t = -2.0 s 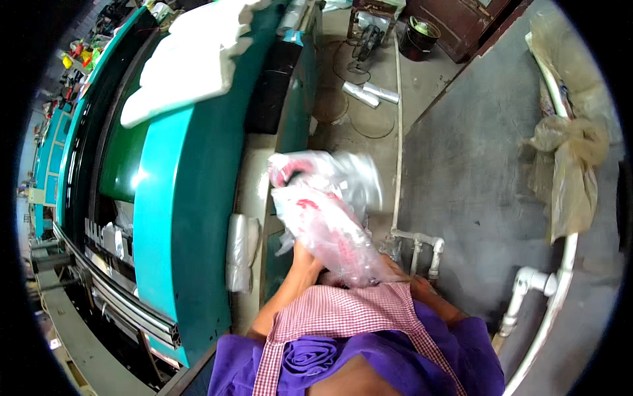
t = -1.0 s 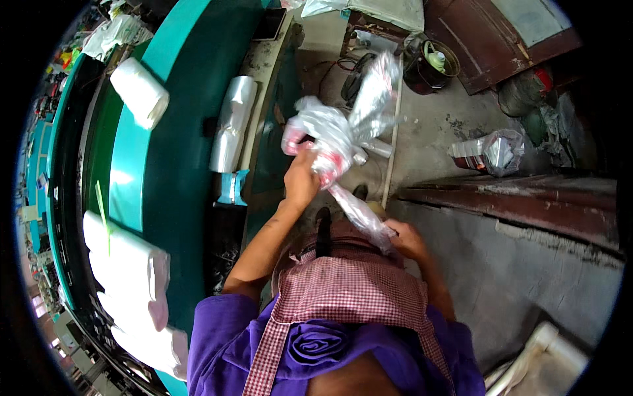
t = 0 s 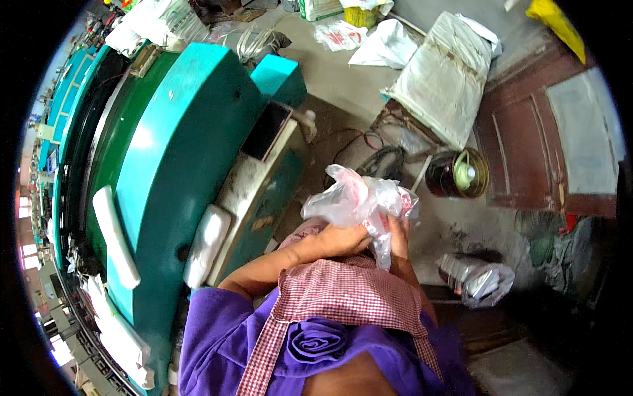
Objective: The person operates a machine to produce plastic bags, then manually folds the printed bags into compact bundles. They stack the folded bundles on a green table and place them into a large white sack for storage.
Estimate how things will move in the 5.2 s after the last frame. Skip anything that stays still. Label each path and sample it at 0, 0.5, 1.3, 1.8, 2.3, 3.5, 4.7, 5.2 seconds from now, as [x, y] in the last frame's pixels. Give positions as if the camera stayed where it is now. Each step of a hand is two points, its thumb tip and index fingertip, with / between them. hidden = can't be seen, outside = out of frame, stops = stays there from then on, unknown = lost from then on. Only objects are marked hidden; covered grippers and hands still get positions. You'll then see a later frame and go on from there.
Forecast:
crumpled clear plastic bag with red print: [361, 203] [430, 151] [358, 84] [383, 57] [336, 38] [146, 32] [121, 73] [121, 73]
left hand: [367, 245]/[377, 228] [330, 138]/[339, 117] [285, 71]/[271, 61] [268, 79]/[259, 82] [272, 75]/[261, 77] [270, 108]/[268, 118] [230, 63]/[230, 71] [214, 91]/[221, 98]
right hand: [389, 214]/[393, 201] [439, 155]/[439, 150] [366, 74]/[363, 70] [392, 51]/[392, 50] [345, 29]/[342, 27] [145, 24]/[148, 21] [126, 71]/[124, 71] [116, 54]/[114, 54]

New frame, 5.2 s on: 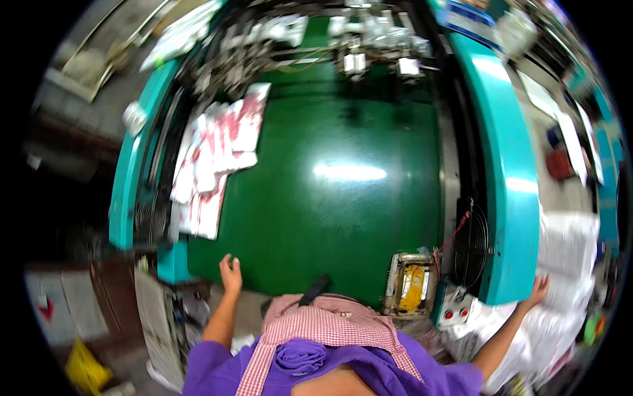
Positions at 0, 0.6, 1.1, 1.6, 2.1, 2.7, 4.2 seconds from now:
white paper slip with handwritten numbers: hidden hidden [481, 50] [481, 50] [481, 50] [480, 50] [533, 39]
left hand: [236, 261]/[230, 256] [367, 265]/[377, 253] [514, 254]/[527, 233] [510, 272]/[520, 241] [522, 271]/[519, 242] [526, 262]/[526, 234] [525, 228]/[531, 192]
right hand: [540, 278]/[547, 275] [568, 246]/[578, 234] [554, 171]/[560, 157] [496, 88]/[497, 74] [467, 66]/[468, 55] [463, 62]/[460, 58] [564, 65]/[561, 57]

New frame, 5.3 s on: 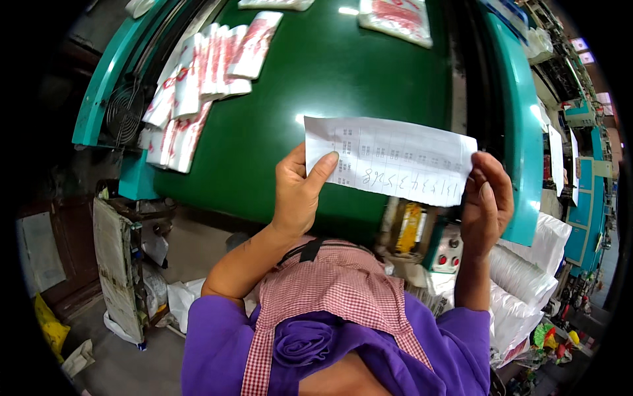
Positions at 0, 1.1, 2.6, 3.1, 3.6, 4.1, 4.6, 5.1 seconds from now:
white paper slip with handwritten numbers: [390, 158] [231, 143] [264, 132] [268, 131] [270, 128] [270, 129] [263, 149] [251, 152]
left hand: [333, 153]/[339, 139] [214, 130]/[220, 126] [213, 134]/[216, 120] [216, 136]/[215, 119] [219, 138]/[214, 116] [216, 142]/[213, 117] [210, 145]/[211, 138] [203, 150]/[204, 151]
right hand: [481, 184]/[485, 159] [289, 161]/[288, 154] [335, 144]/[328, 145] [344, 138]/[335, 140] [352, 133]/[341, 134] [357, 135]/[345, 133] [333, 154]/[336, 151] [331, 160]/[323, 168]

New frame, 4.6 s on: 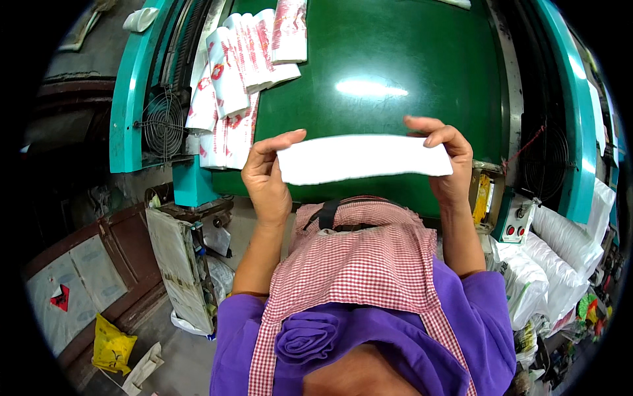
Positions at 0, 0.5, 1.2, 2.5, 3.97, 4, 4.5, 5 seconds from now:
white paper slip with handwritten numbers: [364, 158] [351, 158] [324, 176] [199, 311] hidden hidden hidden hidden
left hand: [286, 151]/[287, 145] [277, 157]/[282, 159] [270, 198]/[264, 188] [212, 319]/[215, 318] [168, 295]/[169, 287] [160, 292]/[159, 283] [131, 360]/[135, 364] [136, 293]/[131, 286]
right hand: [424, 149]/[427, 145] [420, 153]/[417, 165] [380, 154]/[383, 151] [172, 235]/[174, 234] [193, 283]/[195, 279] [195, 282]/[197, 277] [272, 247]/[273, 241] [273, 183]/[277, 176]

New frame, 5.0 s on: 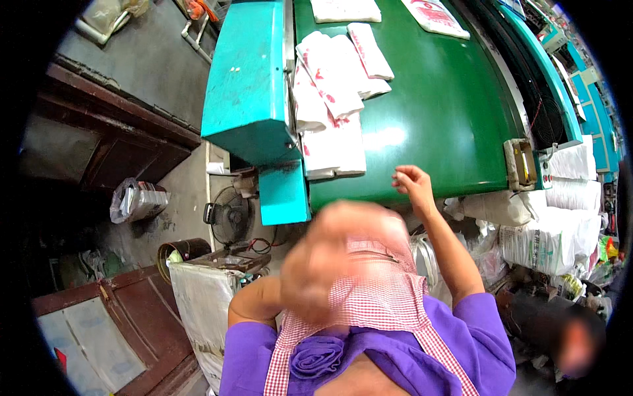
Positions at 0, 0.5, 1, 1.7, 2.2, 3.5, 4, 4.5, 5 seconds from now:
bunch of folded red-printed bag bundles: [344, 67] [339, 63] [339, 64] [386, 97] [384, 87] [378, 106] [388, 105] [383, 105] [379, 104]
folded red-printed bag bundle: [349, 146] [349, 146] [349, 146] [349, 146] [349, 146] [349, 146] [349, 146] [330, 122] [340, 121]
left hand: [371, 296]/[389, 264] [331, 96]/[307, 92] [320, 77]/[314, 78] [365, 131]/[362, 120] [371, 106]/[368, 101] [359, 150]/[353, 136] [362, 136]/[356, 122] [340, 144]/[322, 122] [333, 122]/[328, 110]
right hand: [398, 174]/[395, 170] [368, 74]/[377, 59] [375, 74]/[370, 56] [428, 128]/[415, 118] [412, 107]/[410, 94] [416, 111]/[418, 88] [398, 127]/[413, 104] [395, 128]/[411, 102] [380, 129]/[397, 101]

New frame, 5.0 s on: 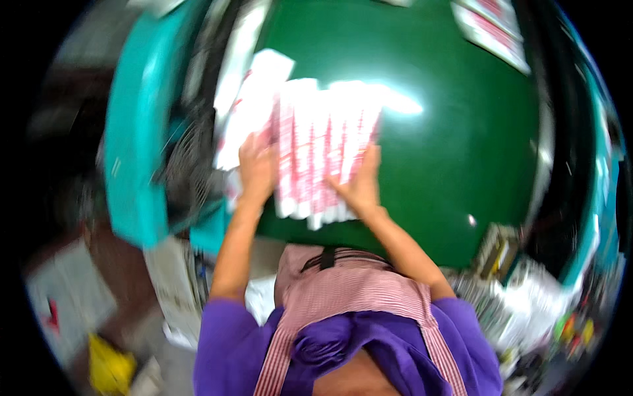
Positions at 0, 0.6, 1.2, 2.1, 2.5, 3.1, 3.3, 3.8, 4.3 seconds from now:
bunch of folded red-printed bag bundles: [331, 150] [321, 150] [324, 152] [317, 139] [295, 86] [303, 93] [302, 90] [302, 86] [315, 102]
folded red-printed bag bundle: [252, 104] [255, 108] [242, 122] [259, 102] [244, 62] stops
folded red-printed bag bundle: [286, 153] [273, 148] [264, 169] [276, 144] [258, 92] stops
stack of flat red-printed plastic bags: outside outside outside outside outside outside outside [419, 148] [445, 119]
left hand: [274, 158]/[271, 140] [241, 158]/[222, 132] [241, 198]/[220, 166] [285, 164]/[259, 134] [352, 160]/[358, 141] [353, 164]/[353, 153] [351, 160]/[355, 151] [345, 149]/[353, 142] [337, 149]/[344, 137]
right hand: [328, 178]/[365, 143] [315, 181]/[358, 143] [335, 189]/[374, 151] [325, 192]/[369, 153] [350, 129]/[351, 96] outside [408, 32]/[402, 18] [394, 194]/[402, 184] [453, 160]/[461, 149]

